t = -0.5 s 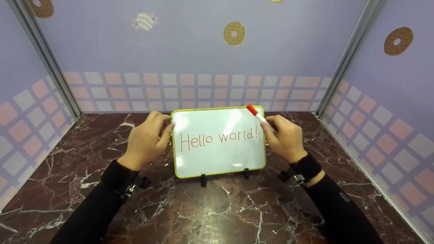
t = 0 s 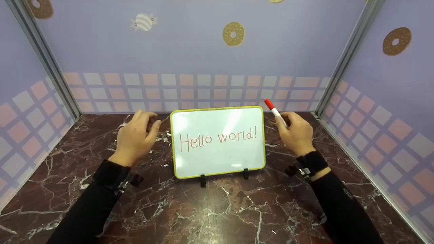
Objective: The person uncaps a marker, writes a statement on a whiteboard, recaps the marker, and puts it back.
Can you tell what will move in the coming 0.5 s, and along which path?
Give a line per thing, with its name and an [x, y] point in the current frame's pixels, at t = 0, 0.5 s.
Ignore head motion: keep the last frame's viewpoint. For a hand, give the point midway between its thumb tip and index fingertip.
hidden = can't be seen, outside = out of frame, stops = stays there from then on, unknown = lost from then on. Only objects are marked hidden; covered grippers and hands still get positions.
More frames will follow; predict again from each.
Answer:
white marker with red cap: [277, 114] [284, 124]
right hand: [276, 114] [283, 122]

